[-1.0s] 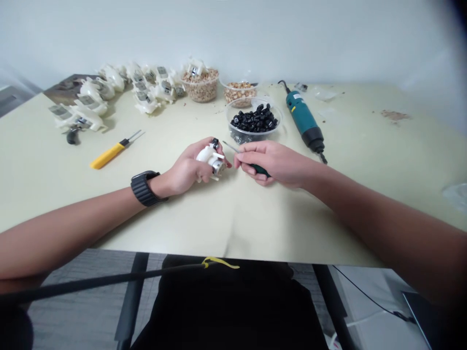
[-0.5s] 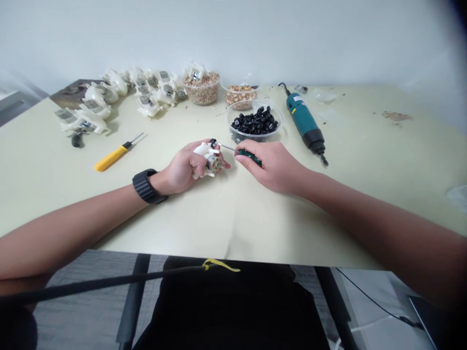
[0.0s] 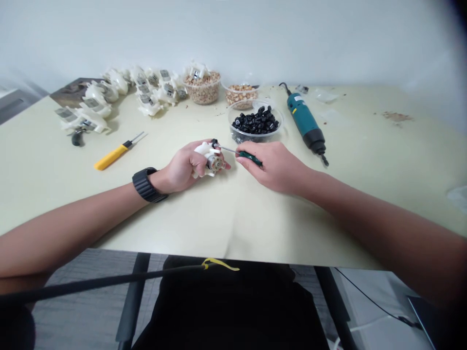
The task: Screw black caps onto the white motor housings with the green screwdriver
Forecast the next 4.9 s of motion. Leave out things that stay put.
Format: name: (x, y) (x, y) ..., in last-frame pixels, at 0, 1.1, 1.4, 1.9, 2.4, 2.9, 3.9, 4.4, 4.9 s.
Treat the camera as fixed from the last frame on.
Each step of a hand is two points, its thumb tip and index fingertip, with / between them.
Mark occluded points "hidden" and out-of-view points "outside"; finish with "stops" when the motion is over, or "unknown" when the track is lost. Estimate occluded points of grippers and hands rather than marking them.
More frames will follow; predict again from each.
white motor housing with black cap: (209, 159) (216, 165) (217, 166) (215, 160) (208, 156) (209, 158) (216, 160) (219, 162) (219, 163)
small green screwdriver: (244, 155) (248, 161) (248, 162) (246, 162) (243, 152) (242, 156) (244, 158) (244, 162) (246, 168)
left hand: (205, 170)/(217, 155) (212, 183)/(222, 165) (215, 184)/(223, 164) (214, 178)/(221, 158) (203, 167)/(215, 151) (205, 169)/(217, 154) (216, 177)/(220, 159) stops
right hand: (239, 159)/(237, 160) (235, 161)/(246, 171) (232, 162)/(247, 175) (226, 161)/(242, 170) (236, 157)/(236, 158) (237, 158)/(242, 157) (231, 154)/(251, 164) (228, 158)/(238, 172) (223, 155)/(248, 173)

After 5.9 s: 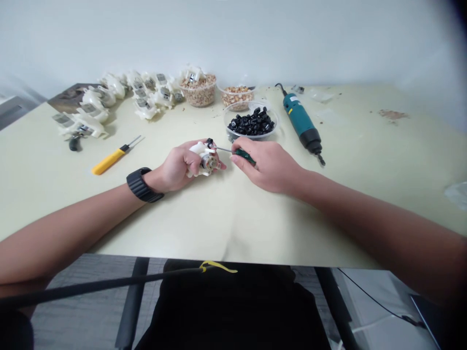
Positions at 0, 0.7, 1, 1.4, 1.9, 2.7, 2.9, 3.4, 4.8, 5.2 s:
white motor housing with black cap: (205, 158) (205, 160) (208, 162) (210, 165) (213, 166) (215, 170) (214, 170) (207, 147) (224, 152) (205, 149)
small green screwdriver: (239, 154) (240, 156) (238, 159) (238, 162) (241, 165) (239, 168) (238, 169) (248, 153) (255, 153) (250, 153)
left hand: (197, 170)/(212, 154) (199, 171)/(213, 156) (205, 178)/(216, 160) (207, 181)/(216, 163) (211, 183)/(217, 165) (216, 184)/(216, 168) (216, 183)/(216, 166) (217, 163)/(210, 140) (242, 167)/(232, 144) (213, 165)/(213, 146)
right hand: (234, 157)/(232, 156) (233, 156)/(233, 161) (230, 158)/(238, 163) (232, 161)/(237, 164) (224, 158)/(241, 175) (220, 160)/(238, 182) (215, 160)/(244, 176) (227, 153)/(231, 158) (230, 143)/(231, 143) (236, 158)/(240, 160)

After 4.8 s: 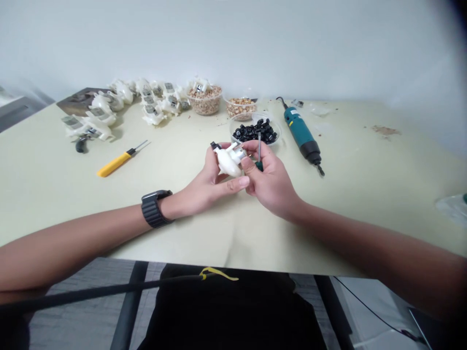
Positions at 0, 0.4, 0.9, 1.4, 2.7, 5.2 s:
white motor housing with black cap: (230, 160) (211, 156) (211, 161) (213, 165) (220, 160) hidden
small green screwdriver: (260, 162) (254, 162) (244, 164) (245, 167) (253, 163) (247, 181)
left hand: (248, 175)/(238, 153) (218, 172)/(218, 153) (206, 177)/(219, 158) (209, 181)/(222, 166) (232, 176)/(226, 157) (49, 110)/(45, 108)
right hand: (236, 153)/(237, 152) (241, 166)/(244, 168) (238, 165)/(237, 168) (234, 163)/(240, 177) (231, 159)/(239, 168) (241, 186)/(236, 173)

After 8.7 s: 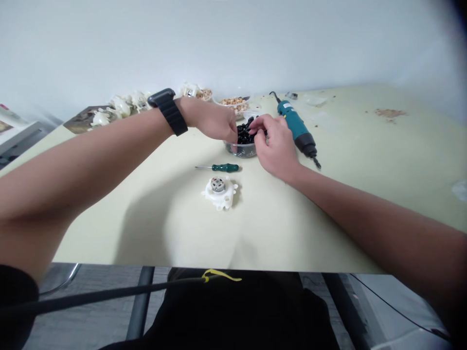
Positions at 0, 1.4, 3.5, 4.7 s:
left hand: (235, 142)/(234, 150) (238, 143)/(235, 146) (237, 127)/(234, 129) (205, 165)/(201, 159)
right hand: (260, 132)/(249, 131) (258, 133)/(247, 133) (254, 124)/(248, 127) (223, 158)/(223, 160)

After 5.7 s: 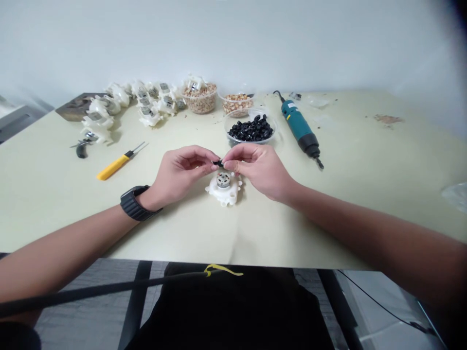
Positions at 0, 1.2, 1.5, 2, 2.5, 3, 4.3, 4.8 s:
small black cap: (218, 163) (219, 164) (219, 167) (219, 169) (214, 151) (212, 162) (213, 161) (216, 161)
left hand: (224, 169)/(218, 162) (219, 161)/(218, 168) (224, 169)/(220, 173) (225, 171)/(223, 174) (222, 155)/(219, 161) (222, 166)/(212, 169) (223, 166)/(218, 165) (218, 161)/(218, 162)
right hand: (219, 166)/(225, 164) (226, 167)/(225, 170) (227, 167)/(225, 170) (227, 168)/(225, 171) (219, 151)/(220, 153) (211, 166)/(217, 165) (216, 159)/(224, 166) (218, 156)/(223, 167)

